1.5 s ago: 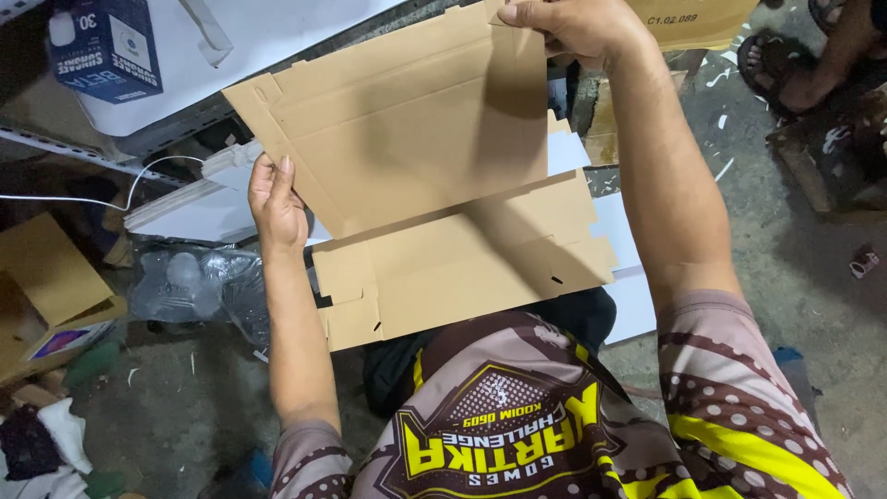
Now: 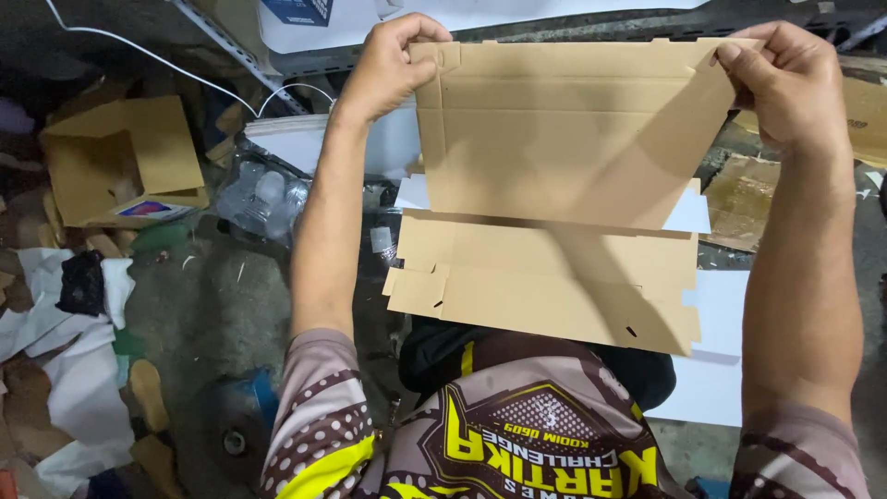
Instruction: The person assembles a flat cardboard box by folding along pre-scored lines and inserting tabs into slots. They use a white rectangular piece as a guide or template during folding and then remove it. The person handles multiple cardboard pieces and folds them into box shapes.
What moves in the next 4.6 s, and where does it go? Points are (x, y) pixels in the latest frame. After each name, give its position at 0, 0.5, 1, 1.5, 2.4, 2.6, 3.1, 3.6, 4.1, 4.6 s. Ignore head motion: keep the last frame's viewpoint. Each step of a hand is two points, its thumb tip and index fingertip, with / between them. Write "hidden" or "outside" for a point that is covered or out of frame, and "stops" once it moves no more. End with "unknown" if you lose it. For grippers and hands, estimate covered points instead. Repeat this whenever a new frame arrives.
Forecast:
brown die-cut cardboard box blank with white back: (565, 132) (565, 134) (565, 133) (565, 130) (540, 127) (547, 128) (545, 128) (533, 125) (533, 131) (533, 146)
left hand: (425, 65)/(447, 45) (431, 63)/(442, 56) (442, 56)/(440, 56) (437, 55)/(429, 44) (432, 140)/(428, 132) (440, 135)/(436, 124) (452, 138)/(450, 123) stops
right hand: (724, 43)/(725, 52) (722, 42)/(723, 50) (722, 39)/(722, 46) (726, 37)/(726, 45) (663, 193)/(678, 184) (652, 202)/(679, 197) (650, 207)/(673, 211) (649, 202)/(652, 187) (626, 197)/(638, 193) (610, 229)/(632, 221)

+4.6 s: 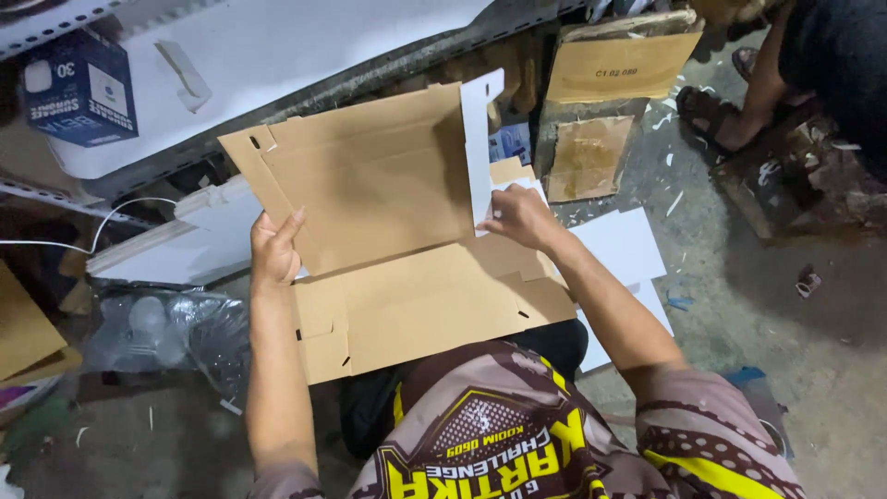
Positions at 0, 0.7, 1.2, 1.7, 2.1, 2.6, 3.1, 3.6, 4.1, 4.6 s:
brown die-cut cardboard box blank with white back: (380, 177) (371, 163) (381, 150) (381, 175) (379, 175) (379, 172) (370, 171) (385, 178) (381, 173) (369, 174)
left hand: (299, 201)/(290, 183) (299, 201)/(288, 180) (296, 110)/(195, 81) (477, 91)/(471, 76) (455, 84)/(442, 92) (459, 77)/(438, 80) (455, 72)/(411, 81) (461, 94)/(442, 94) (462, 84)/(430, 86) (457, 84)/(422, 79)
right hand: (479, 223)/(494, 209) (470, 172)/(478, 167) (479, 163)/(477, 150) (470, 178)/(470, 172) (465, 148)/(456, 130) (463, 114)/(479, 125) (482, 213)/(491, 204) (505, 179)/(487, 176) (469, 111)/(493, 122) (474, 185)/(485, 188)

